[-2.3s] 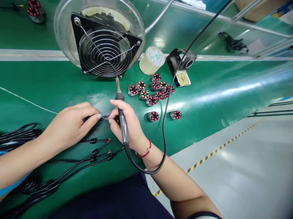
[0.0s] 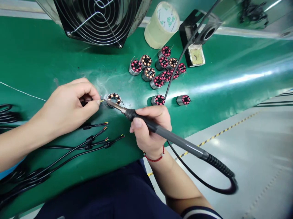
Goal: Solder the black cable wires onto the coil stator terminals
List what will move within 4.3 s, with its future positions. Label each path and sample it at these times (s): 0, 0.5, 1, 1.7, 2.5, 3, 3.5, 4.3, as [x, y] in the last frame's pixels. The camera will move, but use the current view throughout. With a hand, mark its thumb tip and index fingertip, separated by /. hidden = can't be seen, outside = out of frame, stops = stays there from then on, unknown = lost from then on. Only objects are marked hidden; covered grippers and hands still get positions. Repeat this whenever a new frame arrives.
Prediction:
grey soldering iron: [169, 136] [161, 129] [120, 107] [121, 109] [119, 112] [122, 112] [126, 114] [152, 123]
bundled black cable: [8, 114] [7, 115] outside outside outside outside outside outside
thin silver solder wire: [25, 93] [24, 93] [15, 90] [4, 90] [0, 92] outside [1, 71] [15, 85]
right hand: [134, 119]/[136, 114] [133, 114]/[135, 104] [111, 99]/[100, 77] [108, 100]/[97, 81] [108, 98]/[98, 82] [108, 101]/[100, 79] [109, 101]/[101, 80] [122, 104]/[118, 85]

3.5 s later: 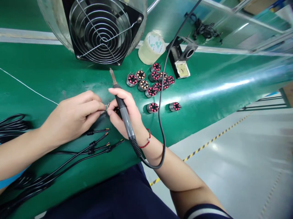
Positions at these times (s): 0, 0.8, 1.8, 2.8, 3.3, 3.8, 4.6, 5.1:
grey soldering iron: [126, 120] [148, 127] [163, 142] [119, 116] [118, 115] [117, 117] [124, 119] [130, 116]
copper-wound coil stator: [117, 111] [114, 108] [114, 108] [112, 107] [111, 106] [109, 109] [113, 109] [120, 108]
bundled black cable: [15, 124] [20, 124] [40, 124] hidden hidden hidden [16, 129] outside
thin silver solder wire: [30, 88] [38, 98] [59, 103] [62, 105] hidden hidden outside outside
left hand: [101, 109]/[103, 112] [101, 110]/[101, 115] [104, 107]/[102, 113] [101, 107]/[101, 109] [95, 104]/[86, 104] [103, 105]/[93, 108] [55, 59]/[61, 77] unknown
right hand: [111, 110]/[105, 93] [123, 111]/[120, 97] [133, 126]/[133, 122] [109, 103]/[99, 90] [114, 110]/[103, 91] [113, 108]/[100, 92] [111, 114]/[107, 95] [117, 111]/[117, 94]

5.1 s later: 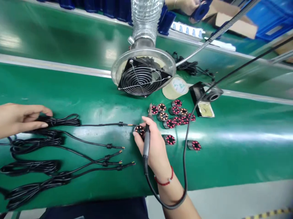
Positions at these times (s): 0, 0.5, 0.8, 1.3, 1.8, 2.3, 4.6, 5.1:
grey soldering iron: [147, 141] [156, 128] [144, 147] [134, 147] [133, 143] [132, 143] [152, 158] [150, 156]
copper-wound coil stator: [139, 131] [125, 103] stops
pink-wound coil stator: [154, 109] [152, 109] [130, 127] [129, 130] [127, 130] [127, 130] [137, 132] [137, 132]
bundled black cable: [69, 98] [67, 79] stops
bundled black cable: [39, 143] [39, 143] [39, 143] [39, 143] [39, 143] [39, 143] [65, 126] [68, 126]
thin silver solder wire: [61, 90] [64, 86] [66, 84] [86, 84] [79, 101] [82, 101] [82, 112] [84, 114]
right hand: [136, 132]/[140, 119] [151, 122]/[153, 109] [134, 134]/[133, 122] [130, 137]/[131, 122] [128, 135]/[127, 120] [125, 135]/[126, 119] [129, 140]/[136, 123] [130, 139]/[137, 124]

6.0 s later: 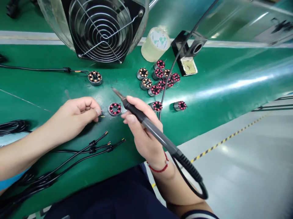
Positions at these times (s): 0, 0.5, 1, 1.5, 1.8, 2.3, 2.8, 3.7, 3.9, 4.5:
grey soldering iron: [153, 130] [163, 142] [161, 142] [160, 144] [158, 143] [131, 122] [122, 119] [118, 121] [122, 120] [143, 129]
bundled black cable: [15, 127] [27, 125] [29, 125] [29, 125] [27, 126] [23, 127] [22, 127] [15, 128] stops
thin silver solder wire: [25, 100] [42, 108] [44, 109] [43, 109] [40, 109] [37, 108] [35, 106] [27, 100] [32, 88] [28, 89]
left hand: [101, 111]/[97, 117] [102, 111]/[97, 119] [101, 111]/[97, 118] [102, 110]/[98, 118] [100, 111]/[98, 117] [102, 112]/[99, 117] [101, 112]/[99, 118] [96, 109]/[93, 109] [100, 110]/[96, 111] [96, 108]/[98, 114]
right hand: [127, 115]/[125, 101] [132, 129]/[133, 122] [131, 130]/[133, 122] [131, 131]/[132, 123] [130, 131]/[133, 120] [115, 108]/[101, 97] [109, 110]/[96, 94] [105, 108]/[96, 93] [107, 108]/[98, 90] [118, 110]/[112, 94]

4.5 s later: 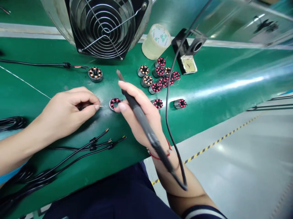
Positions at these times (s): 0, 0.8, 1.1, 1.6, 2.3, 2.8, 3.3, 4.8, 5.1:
grey soldering iron: [145, 125] [124, 119] [121, 117] [146, 125] [156, 145] [154, 143] [144, 126] [117, 122] [123, 119]
bundled black cable: [14, 123] outside outside [6, 125] [35, 122] [37, 121] [31, 123] [18, 123] [17, 125]
thin silver solder wire: [27, 83] outside outside [20, 85] [49, 95] [50, 95] [46, 93] [33, 93] [34, 79]
left hand: [96, 105]/[98, 110] [95, 105]/[102, 113] [96, 107]/[101, 112] [99, 108]/[99, 112] [104, 104]/[103, 109] [103, 102]/[103, 108] [103, 103]/[102, 108] [102, 104]/[95, 102] [99, 103]/[95, 106]
right hand: [120, 105]/[113, 89] [111, 109]/[99, 94] [106, 105]/[96, 94] [121, 108]/[114, 91] [128, 125]/[128, 126] [130, 125]/[128, 121] [119, 104]/[111, 92] [107, 107]/[97, 94] [108, 107]/[101, 91]

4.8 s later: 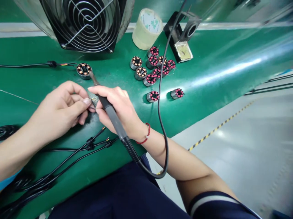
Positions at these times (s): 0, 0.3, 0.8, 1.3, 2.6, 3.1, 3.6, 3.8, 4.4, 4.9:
grey soldering iron: [114, 119] [120, 116] [126, 111] [120, 115] [156, 133] [157, 129] [118, 109] [115, 109] [114, 112] [113, 112]
bundled black cable: [8, 131] [8, 132] [10, 132] [3, 134] [26, 127] hidden hidden hidden hidden hidden
thin silver solder wire: [20, 97] [19, 82] [26, 73] [16, 73] [39, 90] [43, 92] [46, 92] [44, 91] [37, 79] [45, 86]
left hand: [97, 102]/[90, 101] [94, 102]/[91, 105] [96, 105]/[96, 110] [92, 104]/[96, 109] [97, 102]/[97, 109] [98, 102]/[96, 106] [96, 102]/[96, 104] [96, 101]/[96, 104] [98, 103]/[99, 105] [98, 100]/[97, 102]
right hand: [102, 105]/[90, 92] [103, 105]/[94, 89] [103, 104]/[95, 85] [104, 105]/[93, 89] [124, 120]/[125, 117] [125, 113]/[123, 108] [107, 99]/[89, 85] [104, 99]/[89, 84] [106, 99]/[93, 88] [104, 99]/[89, 87]

